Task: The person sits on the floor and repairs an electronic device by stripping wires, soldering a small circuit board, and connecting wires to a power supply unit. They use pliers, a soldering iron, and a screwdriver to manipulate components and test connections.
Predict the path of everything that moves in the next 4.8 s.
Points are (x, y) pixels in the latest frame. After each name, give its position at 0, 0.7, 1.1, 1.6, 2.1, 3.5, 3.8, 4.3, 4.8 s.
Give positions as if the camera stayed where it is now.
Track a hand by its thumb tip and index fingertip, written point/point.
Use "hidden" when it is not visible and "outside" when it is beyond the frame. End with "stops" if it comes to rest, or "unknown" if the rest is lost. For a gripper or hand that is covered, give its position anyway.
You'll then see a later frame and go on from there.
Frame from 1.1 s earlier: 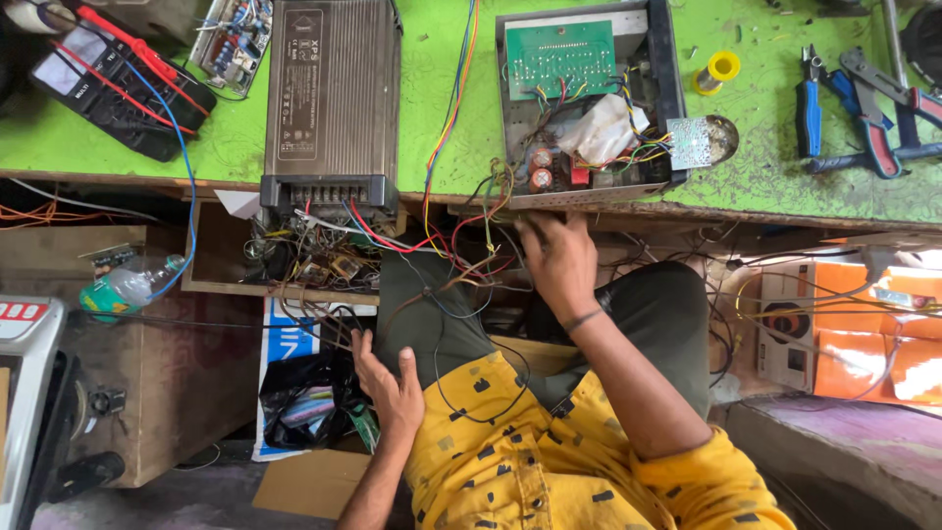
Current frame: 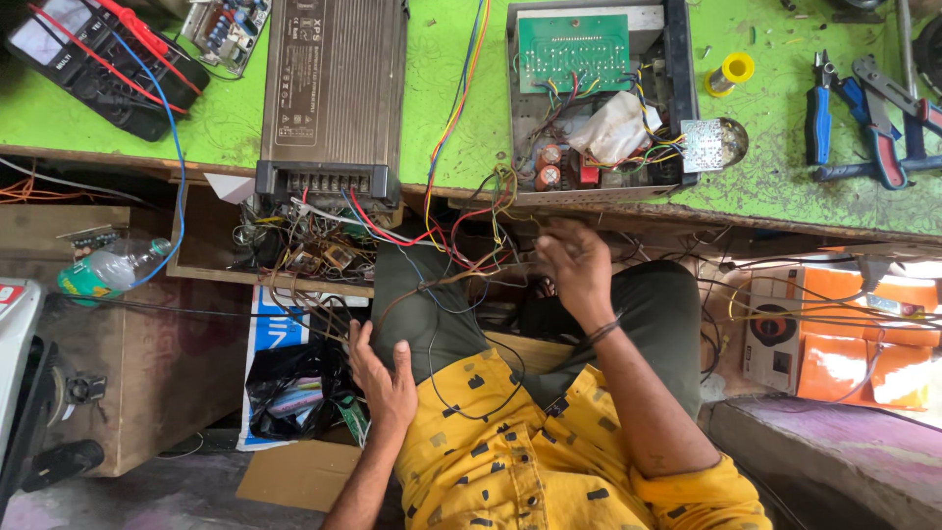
left hand: (403, 344)/(368, 323) (402, 344)/(368, 322) (401, 344)/(367, 324) (392, 346)/(354, 328) (384, 346)/(346, 328) (404, 341)/(365, 322) (402, 342)/(364, 324) unknown
right hand: (545, 238)/(549, 222) (526, 234)/(542, 209) (702, 209)/(718, 187) (679, 205)/(695, 167) (681, 206)/(732, 145) (690, 175)/(694, 171) (688, 187)/(694, 174) (675, 188)/(679, 177) (660, 202)/(671, 174)

